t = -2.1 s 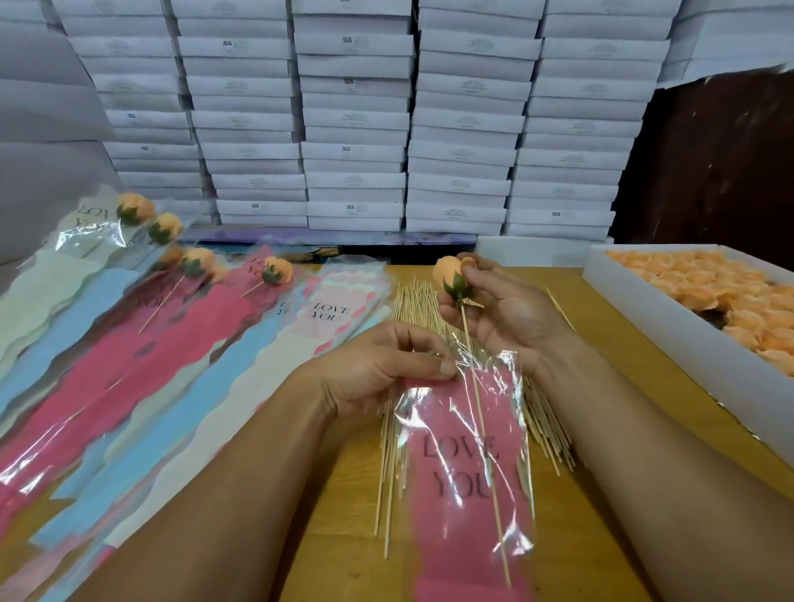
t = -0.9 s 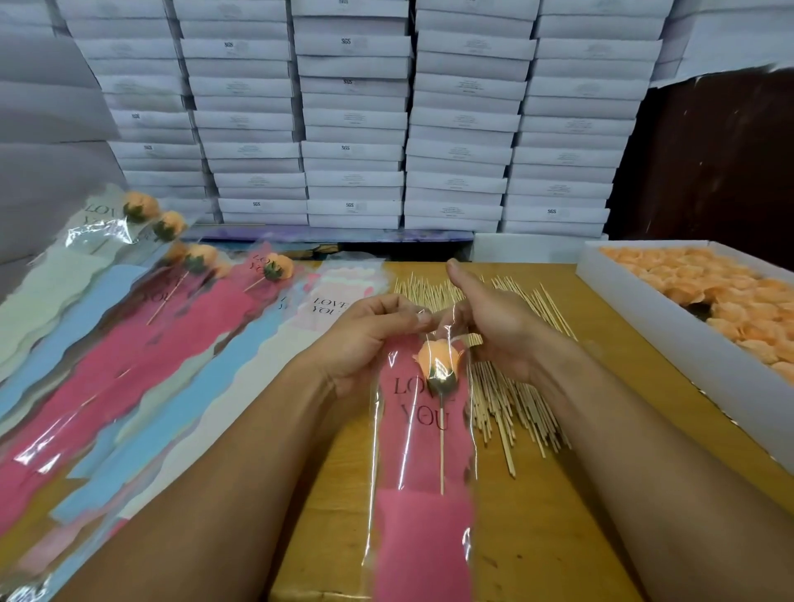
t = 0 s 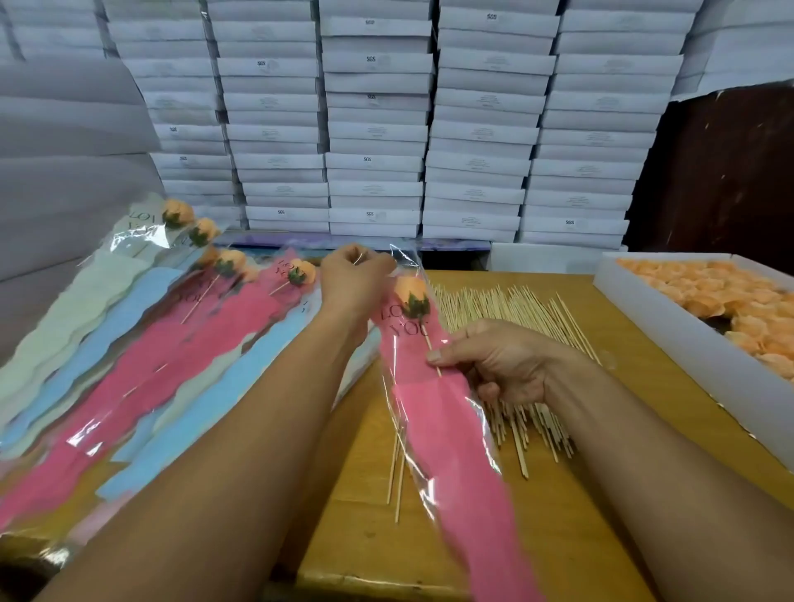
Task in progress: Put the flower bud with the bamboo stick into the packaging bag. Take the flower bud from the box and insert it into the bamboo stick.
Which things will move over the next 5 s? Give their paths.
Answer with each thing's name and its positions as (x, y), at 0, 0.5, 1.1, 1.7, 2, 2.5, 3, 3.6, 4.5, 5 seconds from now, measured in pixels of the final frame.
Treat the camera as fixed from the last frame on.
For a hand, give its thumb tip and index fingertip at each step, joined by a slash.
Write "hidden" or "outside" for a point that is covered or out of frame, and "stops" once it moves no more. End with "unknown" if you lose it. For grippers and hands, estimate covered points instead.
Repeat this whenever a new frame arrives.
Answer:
orange flower bud on bamboo stick: (412, 295) (474, 263) (350, 193) (126, 193) (129, 213) (133, 224) (139, 220) (152, 221) stops
pink LOVE YOU packaging bag: (449, 447) (417, 412) (187, 343) (9, 310) (21, 340) (28, 357) (23, 352) (172, 254) stops
left hand: (389, 268)/(382, 265) (445, 347)/(429, 363) (310, 308)/(309, 297) (44, 272)/(41, 256) (49, 293)/(66, 259) (72, 325)/(81, 307) (70, 308)/(48, 293) (422, 294)/(422, 290) (454, 323)/(444, 317) (459, 325)/(447, 319)
right hand: (425, 368)/(429, 376) (454, 308)/(450, 320) (453, 292)/(443, 316) (449, 308)/(438, 329) (446, 313)/(438, 333) (449, 314)/(441, 333) (461, 308)/(450, 323) (471, 317)/(465, 322) (691, 282)/(697, 279) (696, 325)/(739, 324)

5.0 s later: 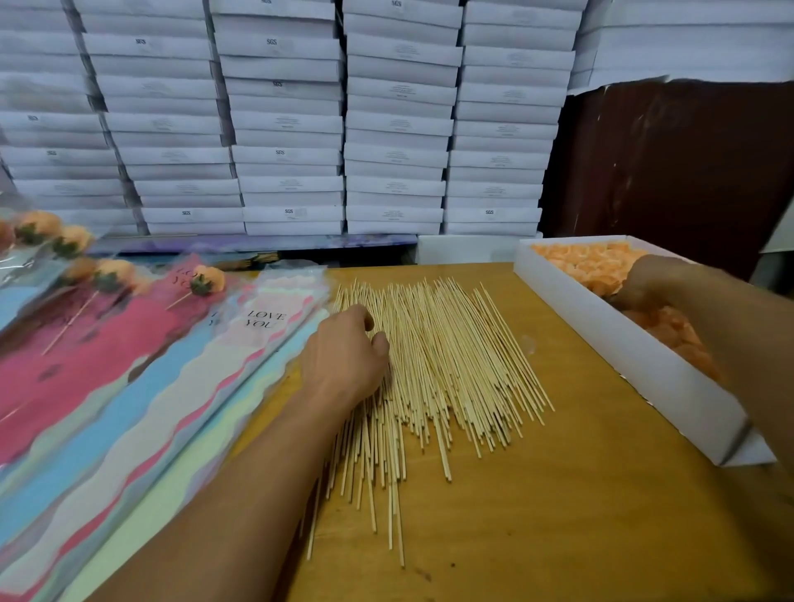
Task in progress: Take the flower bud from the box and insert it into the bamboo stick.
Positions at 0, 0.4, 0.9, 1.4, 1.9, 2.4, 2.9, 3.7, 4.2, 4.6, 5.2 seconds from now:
orange flower bud: hidden hidden (637, 274) (440, 313) (367, 301) (354, 296) (356, 296) (344, 286) (332, 278) (325, 269) (327, 267)
bamboo stick: hidden hidden hidden hidden hidden hidden hidden (431, 382) (424, 381) (435, 392) (443, 395)
left hand: (380, 324)/(368, 320) (381, 326)/(371, 322) (388, 317)/(372, 315) (433, 324)/(409, 281) (379, 296)/(372, 299) (362, 289)/(361, 304) (365, 290)/(364, 303) (340, 278)/(352, 285) (333, 272)/(347, 275) (327, 265)/(343, 273) (325, 263)/(341, 269)
right hand: (600, 304)/(635, 300) (634, 306)/(649, 300) (633, 274)/(654, 269) (430, 301)/(442, 310) (417, 306)/(425, 320) (419, 325)/(416, 321) (424, 329)/(428, 334) (406, 321)/(378, 318) (401, 308)/(376, 310) (367, 306)/(333, 270) (364, 314)/(338, 271)

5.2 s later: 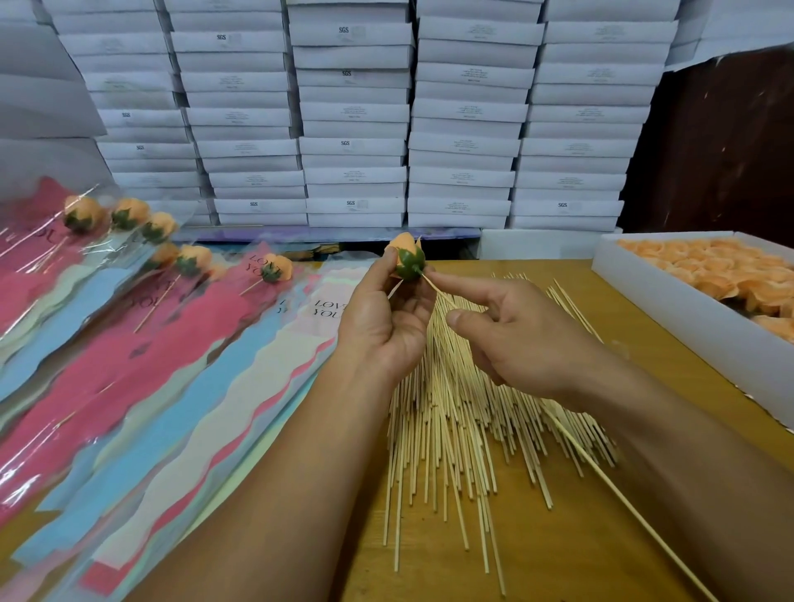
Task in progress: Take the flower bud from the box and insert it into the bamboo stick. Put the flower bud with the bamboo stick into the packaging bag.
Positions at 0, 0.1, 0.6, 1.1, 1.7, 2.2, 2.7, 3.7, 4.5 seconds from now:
orange flower bud: (406, 256) (406, 256) (408, 255) (412, 256) (411, 271) (446, 268) (472, 273) (467, 272) (465, 258)
bamboo stick: (538, 402) (539, 403) (543, 404) (544, 406) (535, 413) (541, 396) (530, 404) (522, 399) (515, 403)
white LOVE YOU packaging bag: (230, 407) (230, 407) (230, 407) (230, 407) (230, 407) (230, 407) (230, 407) (259, 385) (432, 476)
left hand: (405, 252)/(420, 259) (406, 252)/(419, 258) (408, 251)/(421, 259) (411, 254)/(423, 260) (408, 270)/(412, 269) (427, 298)/(432, 298) (409, 323)/(409, 328) (328, 329)/(326, 324) (460, 319)/(424, 354)
right hand: (449, 307)/(422, 259) (450, 306)/(423, 258) (453, 305)/(426, 255) (450, 307)/(426, 257) (446, 315)/(428, 273) (475, 309)/(458, 323) (488, 316)/(467, 327) (485, 315)/(467, 331) (474, 316)/(464, 333)

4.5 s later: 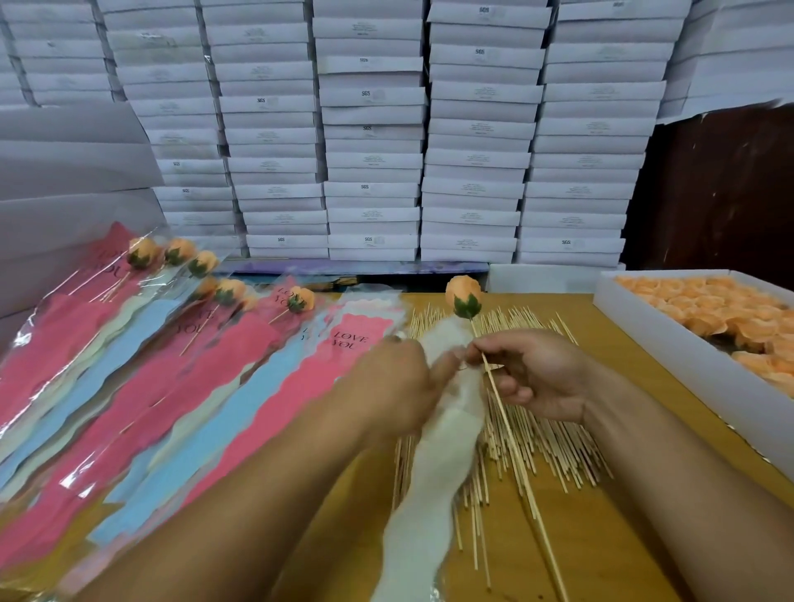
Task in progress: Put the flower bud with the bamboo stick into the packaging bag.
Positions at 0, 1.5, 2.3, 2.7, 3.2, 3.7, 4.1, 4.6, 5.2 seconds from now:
orange flower bud: (464, 297) (445, 310) (498, 252) (507, 254) (515, 247) (511, 252) (457, 259) (442, 275) (465, 324)
bamboo stick: (507, 425) (494, 427) (483, 354) (468, 357) (471, 354) (468, 358) (440, 386) (410, 393) (411, 443)
white LOVE YOU packaging bag: (428, 478) (413, 510) (342, 537) (365, 549) (363, 556) (360, 558) (429, 530) (396, 517) (380, 548)
left hand: (458, 349)/(428, 379) (396, 344)/(400, 345) (420, 391)/(422, 383) (422, 398)/(427, 391) (426, 399)/(433, 392) (428, 393)/(431, 388) (422, 352)/(422, 348) (427, 345)/(425, 338) (438, 377)/(440, 369)
right hand: (473, 347)/(463, 362) (471, 365)/(472, 385) (493, 290)/(472, 286) (490, 294)/(474, 289) (490, 290)/(477, 287) (487, 295)/(476, 293) (442, 320)/(432, 328) (434, 322)/(415, 348) (467, 309)/(451, 309)

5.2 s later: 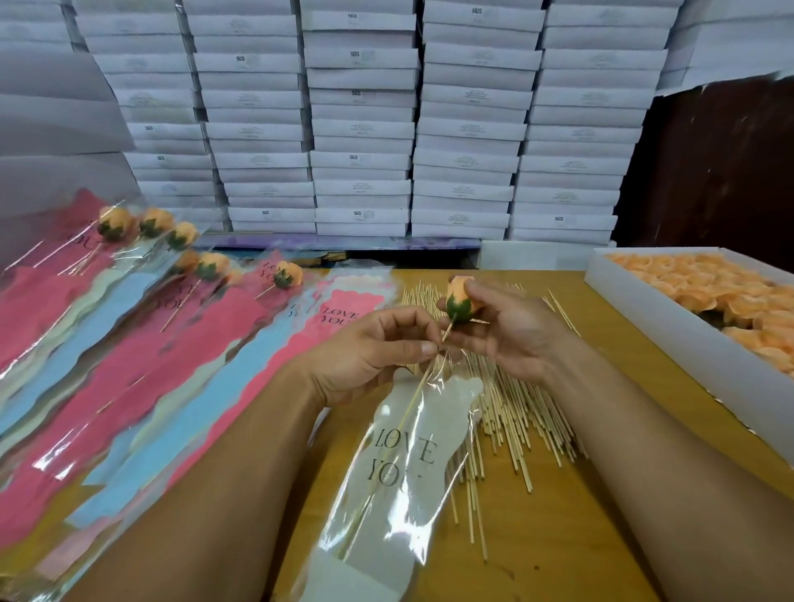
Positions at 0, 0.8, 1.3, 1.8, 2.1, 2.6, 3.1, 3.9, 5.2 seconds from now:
orange flower bud: (460, 299) (427, 334) (411, 376) (394, 328) (404, 306) (448, 268) (310, 201) (62, 229) (109, 242)
bamboo stick: (404, 420) (419, 456) (382, 456) (409, 404) (407, 374) (433, 323) (297, 261) hidden hidden
white LOVE YOU packaging bag: (378, 528) (395, 511) (337, 515) (437, 495) (447, 503) (383, 450) (135, 407) outside (38, 327)
left hand: (434, 353)/(436, 345) (419, 320)/(422, 315) (417, 312)/(420, 307) (377, 266)/(382, 264) (392, 243)/(390, 233) (411, 362)/(391, 350) (261, 292)/(263, 273) (50, 295)/(37, 292) (383, 293)/(377, 303)
right hand: (463, 284)/(446, 284) (442, 284)/(424, 317) (416, 302)/(412, 339) (401, 384)/(419, 392) (412, 369)/(417, 373) (434, 316)/(438, 320) (431, 298)/(411, 319) (425, 314)/(411, 330) (470, 308)/(464, 304)

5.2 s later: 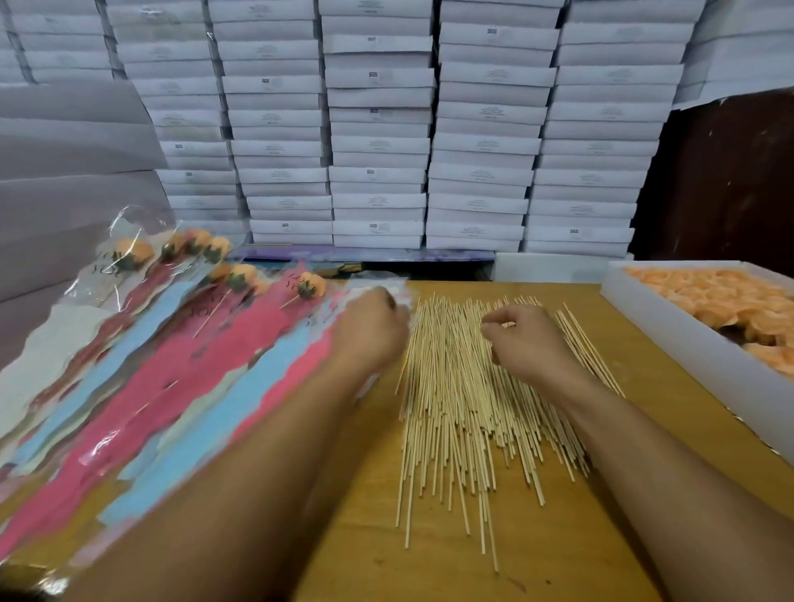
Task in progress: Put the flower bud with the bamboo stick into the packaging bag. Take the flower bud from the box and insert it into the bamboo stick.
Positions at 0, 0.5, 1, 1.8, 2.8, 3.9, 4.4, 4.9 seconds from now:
orange flower bud: hidden hidden hidden hidden hidden (472, 319) (458, 316) (444, 305)
left hand: (397, 304)/(392, 315) (450, 347)/(430, 354) (437, 351)/(421, 357) (443, 339)/(426, 352) (447, 339)/(433, 352) (474, 333)/(467, 324) (464, 328)/(453, 326) (456, 310)/(438, 289)
right hand: (484, 321)/(478, 317) (486, 342)/(488, 356) (483, 346)/(488, 358) (722, 336)/(757, 343) (729, 355)/(764, 336) (481, 299)/(491, 333) (511, 338)/(509, 340) (513, 340)/(498, 333)

